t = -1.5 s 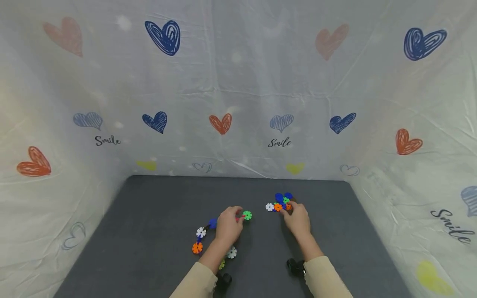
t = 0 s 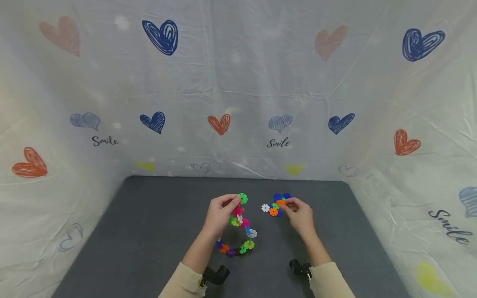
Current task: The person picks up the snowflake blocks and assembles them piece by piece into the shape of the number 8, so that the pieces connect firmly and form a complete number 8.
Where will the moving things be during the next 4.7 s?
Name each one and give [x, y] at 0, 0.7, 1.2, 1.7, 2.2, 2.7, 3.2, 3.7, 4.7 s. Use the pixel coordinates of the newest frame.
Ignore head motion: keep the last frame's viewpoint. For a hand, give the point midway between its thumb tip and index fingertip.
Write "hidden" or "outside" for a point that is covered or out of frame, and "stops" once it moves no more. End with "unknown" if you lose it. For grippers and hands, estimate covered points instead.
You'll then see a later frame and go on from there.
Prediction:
orange snowflake block: [281, 204] [256, 201] [256, 201] [246, 194] [249, 197] [251, 199] stops
orange snowflake block: [274, 212] [274, 212] [274, 212] [274, 212] [272, 213] [264, 198] [259, 199] [259, 200] [258, 195]
left hand: [239, 199] [246, 202] [248, 201] [241, 193] [248, 202] stops
right hand: [280, 206] [257, 204] [256, 202] [272, 209] [270, 213] [264, 197] [260, 197] stops

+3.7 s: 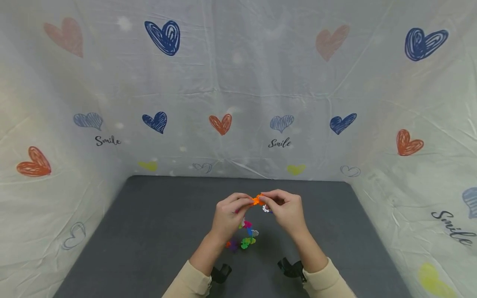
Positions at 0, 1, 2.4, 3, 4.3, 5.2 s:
orange snowflake block: [260, 199] [259, 195] [244, 190] [246, 191] [251, 194] [252, 192]
blue snowflake block: hidden hidden [279, 214] [272, 195] [263, 195] [260, 193]
left hand: [253, 205] [253, 202] [241, 190] [242, 190] [247, 191] [248, 190]
right hand: [260, 198] [261, 196] [280, 213] [272, 195] [261, 197] [265, 192]

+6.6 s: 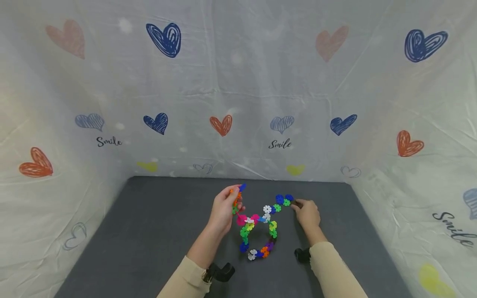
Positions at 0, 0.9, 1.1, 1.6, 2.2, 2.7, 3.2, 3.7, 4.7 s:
blue snowflake block: [242, 187] [246, 191] [247, 191] [251, 193] [253, 194] [254, 195] [254, 198] [244, 195] [245, 197]
brown snowflake block: [294, 203] [282, 196] [278, 193] [266, 191] [263, 191] [260, 192] [259, 192] [249, 188] [250, 189]
left hand: [239, 188] [243, 191] [244, 193] [247, 195] [249, 196] [250, 196] [253, 194] [244, 189] [244, 191]
right hand: [294, 204] [283, 197] [279, 192] [266, 190] [264, 190] [261, 192] [259, 191] [274, 186] [287, 204]

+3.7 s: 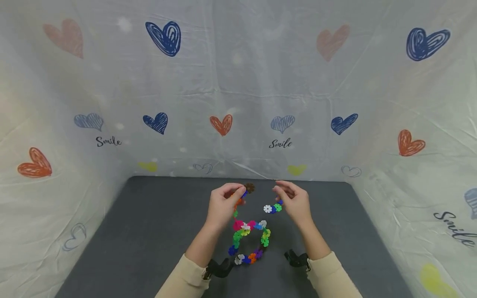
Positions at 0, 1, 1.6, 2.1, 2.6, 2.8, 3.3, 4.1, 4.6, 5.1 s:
green snowflake block: [287, 202] [287, 202] [288, 206] [282, 201] [269, 190] [264, 189] [258, 189] [258, 190] [260, 190] [261, 193]
right hand: [274, 186] [287, 204] [288, 208] [283, 201] [270, 192] [265, 192] [258, 191] [260, 191] [262, 192] [264, 195]

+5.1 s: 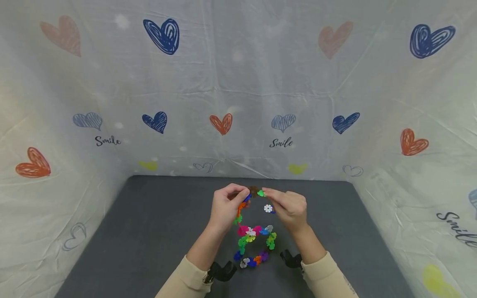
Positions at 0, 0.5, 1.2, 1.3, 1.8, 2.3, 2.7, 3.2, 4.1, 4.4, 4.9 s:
green snowflake block: [238, 219] [238, 217] [237, 213] [237, 213] [237, 213] [239, 216] [237, 222] [231, 220] [229, 226] [231, 230] [233, 230]
orange snowflake block: [239, 212] [238, 210] [236, 208] [236, 208] [237, 210] [238, 213] [239, 215] [230, 213] [226, 219] [229, 224] [230, 224]
orange snowflake block: [243, 205] [242, 204] [240, 203] [240, 203] [240, 202] [242, 205] [242, 208] [233, 206] [227, 213] [231, 218] [232, 218]
blue snowflake block: [247, 198] [246, 197] [244, 197] [244, 197] [245, 197] [247, 198] [247, 201] [240, 204] [228, 208] hidden hidden
brown snowflake block: [253, 191] [252, 190] [251, 189] [251, 189] [251, 189] [254, 192] [253, 193] [239, 195] [234, 202] hidden hidden
green snowflake block: [262, 193] [261, 192] [260, 193] [260, 193] [261, 191] [260, 194] [259, 195] [244, 190] [240, 196] [245, 203] [247, 202]
blue snowflake block: hidden hidden hidden hidden hidden hidden hidden hidden [294, 203] [289, 201] [261, 200]
left hand: [248, 191] [247, 190] [246, 190] [246, 190] [246, 190] [249, 192] [248, 193] [239, 188] [235, 195] [242, 201] [242, 200]
right hand: [264, 195] [263, 195] [263, 198] [263, 197] [263, 195] [262, 197] [260, 195] [268, 191] [292, 204] [286, 203] [261, 198]

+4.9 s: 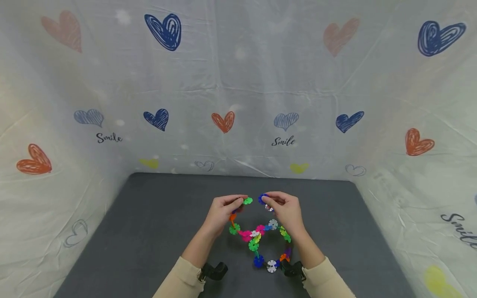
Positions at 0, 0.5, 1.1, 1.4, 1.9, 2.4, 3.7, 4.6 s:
green snowflake block: [234, 228] [235, 229] [236, 227] [235, 229] [233, 238] [237, 243] stops
orange snowflake block: [232, 223] [234, 223] [235, 222] [235, 223] [230, 232] [233, 237] stops
orange snowflake block: [233, 217] [235, 217] [236, 217] [233, 220] [228, 226] [230, 230] stops
green snowflake block: [248, 201] [250, 202] [252, 202] [251, 203] [239, 206] [239, 210] stops
blue snowflake block: [263, 199] [258, 199] [257, 199] [255, 199] [244, 201] stops
blue snowflake block: [275, 209] [275, 209] [275, 209] [275, 209] [275, 209] [275, 209] [262, 203] [251, 206]
right hand: [262, 197] [258, 198] [256, 197] [255, 196] [282, 196] [282, 194] [262, 206] [250, 208]

